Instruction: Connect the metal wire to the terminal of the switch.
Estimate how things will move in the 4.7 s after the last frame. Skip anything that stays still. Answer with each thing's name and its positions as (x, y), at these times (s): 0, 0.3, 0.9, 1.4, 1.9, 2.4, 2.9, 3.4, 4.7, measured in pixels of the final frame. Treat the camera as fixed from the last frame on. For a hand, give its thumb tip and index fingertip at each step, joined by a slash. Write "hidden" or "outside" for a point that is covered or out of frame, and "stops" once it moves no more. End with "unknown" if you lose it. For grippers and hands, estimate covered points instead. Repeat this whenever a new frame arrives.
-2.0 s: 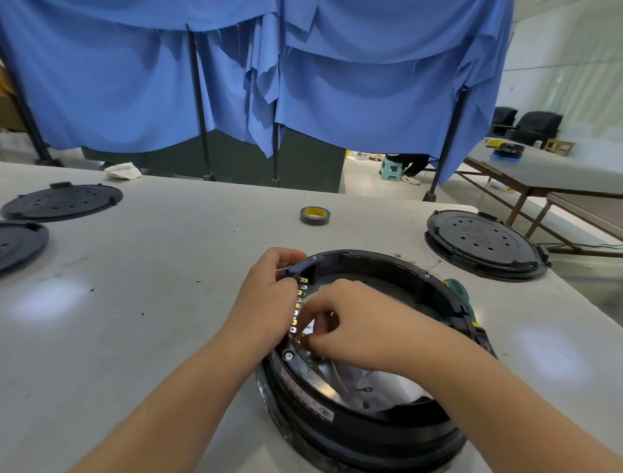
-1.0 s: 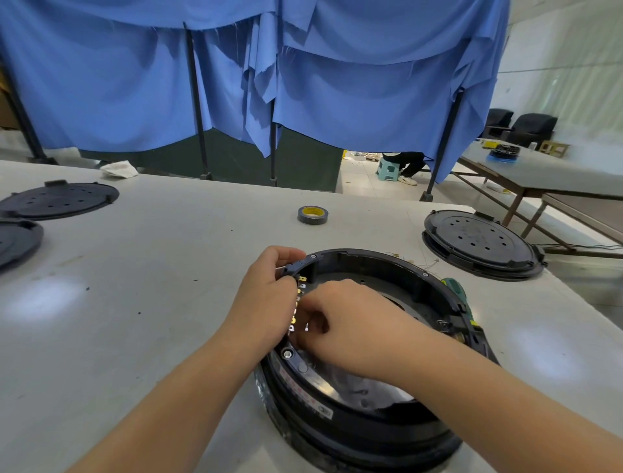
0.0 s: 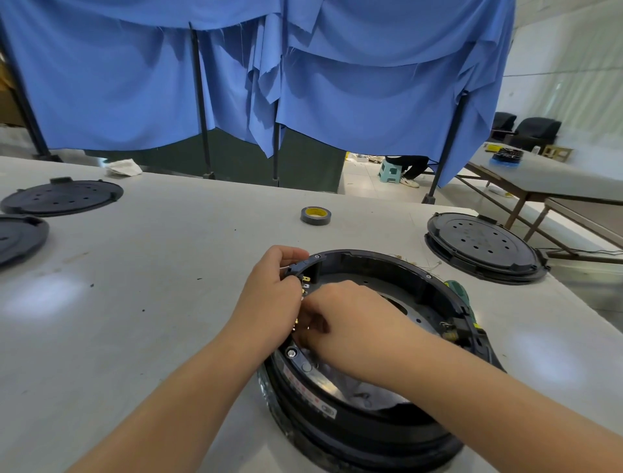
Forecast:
right hand: (297, 329)/(306, 336) (294, 328)/(300, 332) (296, 330)/(303, 334) (297, 329)/(306, 334) (291, 328)/(301, 330) (311, 308)/(309, 320) (305, 307)/(307, 305) (304, 317)/(310, 327) (305, 315)/(305, 325)

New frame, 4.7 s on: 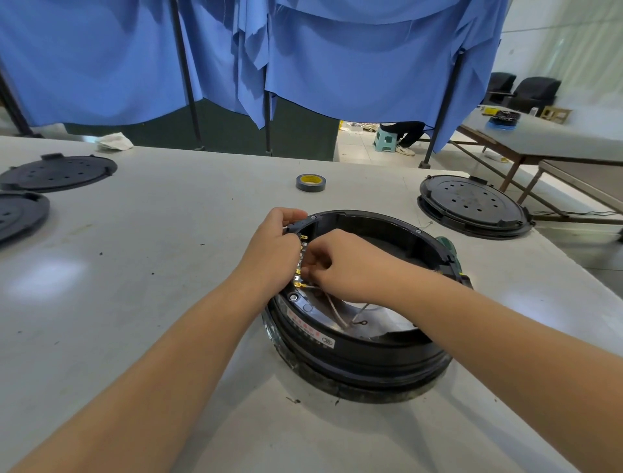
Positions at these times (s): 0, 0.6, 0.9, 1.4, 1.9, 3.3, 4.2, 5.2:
right hand: (305, 270)/(305, 279) (304, 268)/(302, 276) (305, 267)/(307, 278) (323, 248)/(315, 251) (309, 256)/(304, 260) (321, 242)/(314, 244) (314, 249)/(307, 255) (313, 248)/(303, 252)

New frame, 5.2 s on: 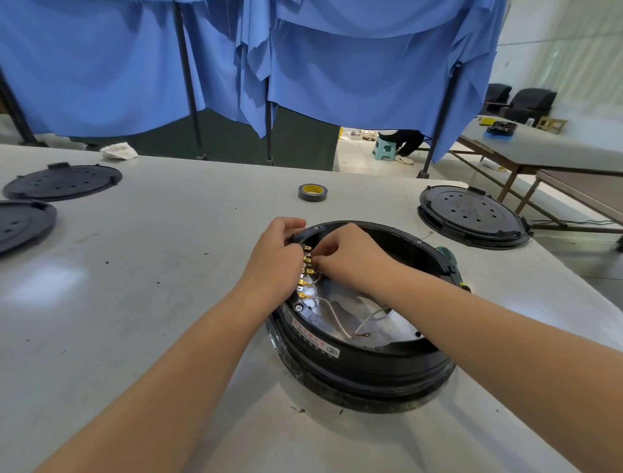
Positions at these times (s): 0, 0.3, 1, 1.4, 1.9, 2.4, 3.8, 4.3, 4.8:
right hand: (316, 258)/(305, 262) (317, 261)/(305, 264) (307, 260)/(304, 264) (314, 255)/(309, 255) (311, 269)/(306, 273) (313, 273)/(307, 278) (308, 271)/(307, 276) (315, 268)/(308, 274) (307, 268)/(306, 271)

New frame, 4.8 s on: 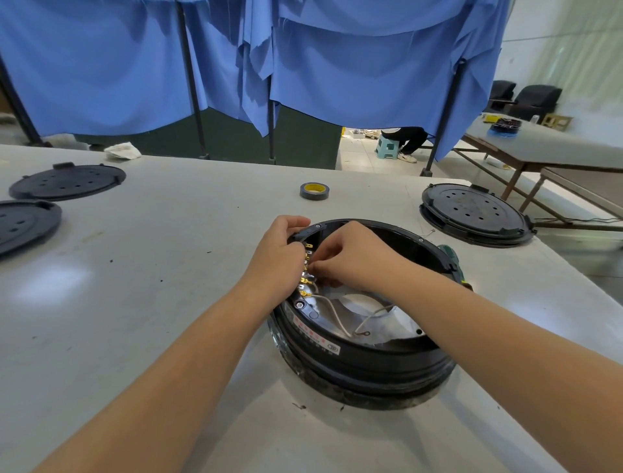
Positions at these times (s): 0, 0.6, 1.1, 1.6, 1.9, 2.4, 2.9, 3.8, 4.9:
white wire with brass spade and ring connectors: (371, 315) (371, 315) (371, 315) (371, 315) (371, 315) (371, 315) (386, 306) (420, 293) (423, 290)
left hand: (294, 251)/(309, 219) (294, 251)/(309, 220) (295, 251)/(309, 221) (293, 248)/(310, 220) (293, 247)/(311, 221) (332, 236)/(352, 239) (435, 290)/(432, 295) (422, 287)/(435, 292) (419, 284)/(440, 289)
right hand: (310, 266)/(308, 270) (310, 265)/(304, 269) (307, 267)/(300, 266) (379, 229)/(367, 223) (434, 237)/(422, 225) (436, 244)/(425, 230) stops

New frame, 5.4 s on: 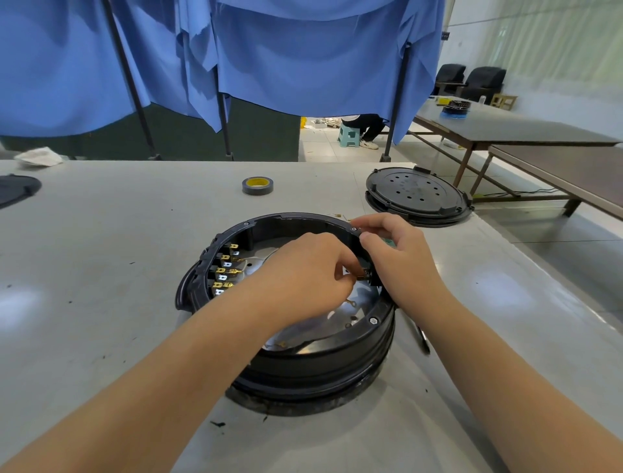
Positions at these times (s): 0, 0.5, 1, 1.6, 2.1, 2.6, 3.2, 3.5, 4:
white wire with brass spade and ring connectors: (354, 279) (357, 278) (357, 279) (359, 279) (359, 279) (361, 278) (361, 278) (338, 297) (333, 307)
left hand: (348, 273)/(371, 276) (348, 275)/(369, 276) (353, 271)/(371, 273) (352, 273)/(361, 278) (354, 273)/(359, 278) (355, 272)/(358, 277) (354, 272)/(357, 279) (367, 269)/(362, 260) (264, 218)/(272, 209)
right hand: (368, 235)/(352, 222) (368, 234)/(353, 220) (369, 227)/(350, 222) (384, 211)/(354, 228) (379, 212)/(353, 229) (373, 217)/(352, 227) (373, 219)/(351, 226) (372, 221)/(353, 227) (368, 224)/(353, 224)

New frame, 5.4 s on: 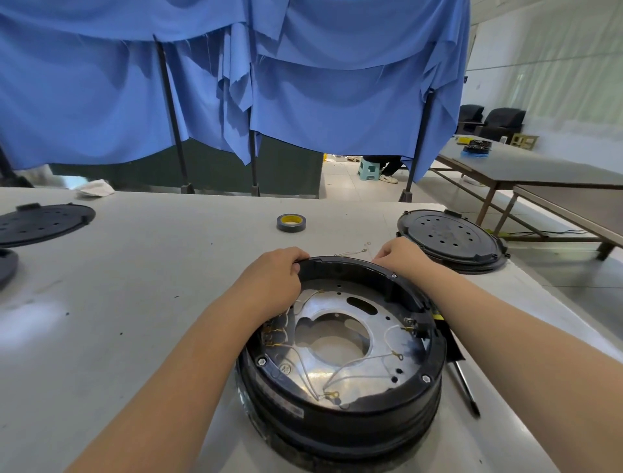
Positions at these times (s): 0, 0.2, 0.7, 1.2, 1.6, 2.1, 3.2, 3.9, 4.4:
branched wire with brass terminals: (376, 259) (381, 253) (372, 223) (322, 243) (317, 249) (318, 254) (309, 260) (308, 264) (319, 267)
left hand: (294, 260)/(308, 249) (293, 261)/(308, 250) (306, 244)/(315, 245) (319, 247)/(319, 258) (309, 254)/(308, 264) (309, 261)/(308, 274) (318, 250)/(309, 265) (312, 268)/(310, 271) (322, 271)/(325, 270)
right hand: (378, 263)/(381, 267) (381, 250)/(382, 255) (364, 210)/(365, 214) (320, 246)/(318, 248) (333, 265)/(330, 258) (337, 264)/(335, 257) (309, 274)/(311, 282) (310, 275)/(311, 280) (313, 292)/(315, 299)

